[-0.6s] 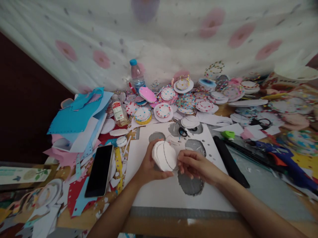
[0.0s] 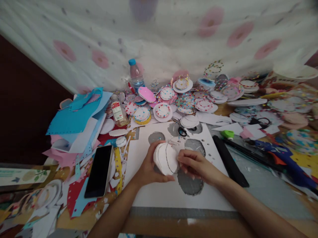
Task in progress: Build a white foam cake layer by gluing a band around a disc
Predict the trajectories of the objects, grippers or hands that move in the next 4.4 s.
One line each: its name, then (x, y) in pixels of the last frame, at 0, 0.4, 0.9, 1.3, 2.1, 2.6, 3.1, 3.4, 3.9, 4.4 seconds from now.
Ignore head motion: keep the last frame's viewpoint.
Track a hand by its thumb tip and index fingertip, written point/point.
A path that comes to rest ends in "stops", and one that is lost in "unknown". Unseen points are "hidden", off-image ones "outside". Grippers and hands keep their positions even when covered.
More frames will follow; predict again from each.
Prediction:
left hand: (173, 183)/(163, 143) (171, 179)/(164, 143) (166, 167)/(164, 141) (167, 166)/(160, 141) (161, 159)/(163, 141) (165, 161)/(164, 143) (167, 164)/(166, 146) (167, 165)/(167, 146) (163, 159)/(164, 143) (161, 155)/(165, 142)
right hand: (177, 157)/(183, 166) (177, 156)/(184, 164) (177, 155)/(183, 163) (177, 157)/(183, 165) (176, 158)/(182, 167) (175, 161)/(181, 170) (174, 164)/(179, 172) (175, 164)/(180, 172) (173, 160)/(180, 175) (176, 162)/(177, 176)

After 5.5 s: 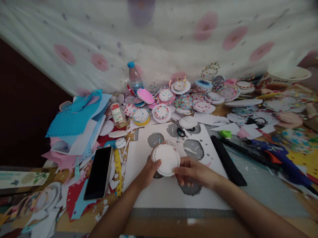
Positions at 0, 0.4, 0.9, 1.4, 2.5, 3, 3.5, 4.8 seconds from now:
left hand: (160, 159)/(164, 144) (154, 152)/(164, 143) (156, 162)/(167, 148) (155, 163)/(162, 143) (157, 170)/(166, 146) (163, 174)/(167, 146) (168, 176)/(169, 146) (158, 153)/(166, 149)
right hand: (173, 170)/(175, 177) (177, 166)/(178, 171) (177, 167)/(178, 172) (177, 159)/(180, 165) (181, 154)/(191, 164) (179, 159)/(189, 167) (177, 160)/(187, 169) (180, 156)/(188, 166)

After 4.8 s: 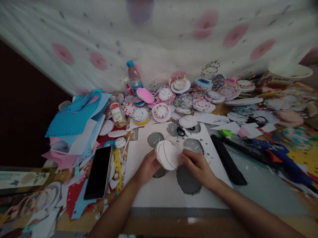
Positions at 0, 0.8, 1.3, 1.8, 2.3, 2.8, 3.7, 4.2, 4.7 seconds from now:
white foam disc: (168, 155) (168, 152) (166, 149) (167, 152) (168, 153) (169, 153) (174, 160) (173, 152) (173, 154)
thin curled band: hidden hidden hidden (194, 157) (196, 161) (196, 166) (192, 170) (189, 165) (187, 160)
left hand: (157, 152)/(165, 148) (160, 153)/(165, 149) (159, 151)/(163, 146) (160, 153)/(165, 148) (161, 155)/(166, 150) (163, 157)/(166, 151) (169, 171)/(170, 150) (166, 161)/(161, 141) (164, 157)/(162, 145)
right hand: (180, 155)/(188, 166) (180, 152)/(187, 163) (177, 155)/(182, 160) (176, 158)/(180, 163) (177, 158)/(177, 163) (177, 159)/(175, 162) (183, 147)/(181, 156) stops

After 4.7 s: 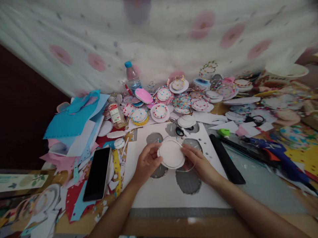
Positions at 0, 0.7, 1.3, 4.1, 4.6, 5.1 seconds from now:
white foam disc: (171, 154) (174, 157) (173, 159) (171, 158) (173, 160) (172, 161)
thin curled band: (186, 160) (179, 155) (182, 157) hidden hidden hidden
blue hot glue gun: (277, 155) (277, 155) (277, 155) (274, 153) (274, 150) (289, 133)
left hand: (163, 158)/(161, 146) (164, 160)/(162, 151) (164, 163)/(162, 155) (164, 162)/(163, 155) (168, 165)/(167, 157) (168, 164)/(167, 157)
right hand: (180, 148)/(179, 154) (181, 148)/(180, 155) (180, 150)/(180, 157) (260, 157)/(275, 165) (263, 154)/(277, 163) (265, 141)/(287, 142)

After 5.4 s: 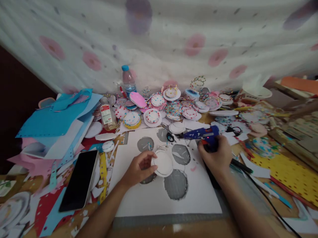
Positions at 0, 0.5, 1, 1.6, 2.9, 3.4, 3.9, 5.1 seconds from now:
white foam disc: (162, 163) (163, 162) (164, 163) (165, 165) (164, 165) (164, 165) (163, 165) (169, 161)
blue hot glue gun: (205, 136) (194, 143) (192, 140) (189, 142) (187, 143) (188, 143) (189, 143) (201, 137)
left hand: (157, 166)/(156, 159) (158, 167)/(157, 158) (156, 167)/(156, 158) (156, 169)/(156, 160) (158, 169)/(158, 159) (157, 168)/(158, 159) (157, 167)/(157, 159) (160, 165)/(160, 166)
right hand: (201, 141)/(212, 136) (195, 149)/(199, 145) (193, 148)/(198, 142) (191, 151)/(194, 145) (190, 151)/(191, 144) (191, 151)/(191, 143) (191, 151)/(192, 144) (196, 146)/(202, 142)

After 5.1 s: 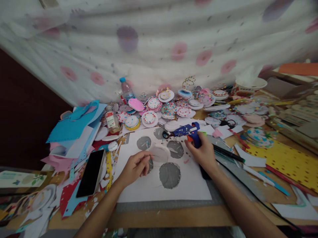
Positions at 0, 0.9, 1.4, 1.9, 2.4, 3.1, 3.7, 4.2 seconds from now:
white foam disc: (159, 154) (172, 147) (171, 148) (172, 147) (172, 148) (171, 148) (171, 149) (172, 151)
thin curled band: (158, 152) (156, 155) (136, 150) (125, 143) (129, 141) (132, 139) stops
left hand: (150, 157)/(153, 159) (146, 156)/(149, 161) (126, 158)/(126, 160) (109, 151)/(106, 146) (127, 155)/(131, 152) (117, 154)/(123, 146) (121, 155)/(130, 145) (148, 165)/(152, 159)
right hand: (185, 140)/(191, 136) (181, 145)/(184, 139) (180, 146)/(183, 141) (181, 144)/(184, 141) (180, 145)/(183, 142) stops

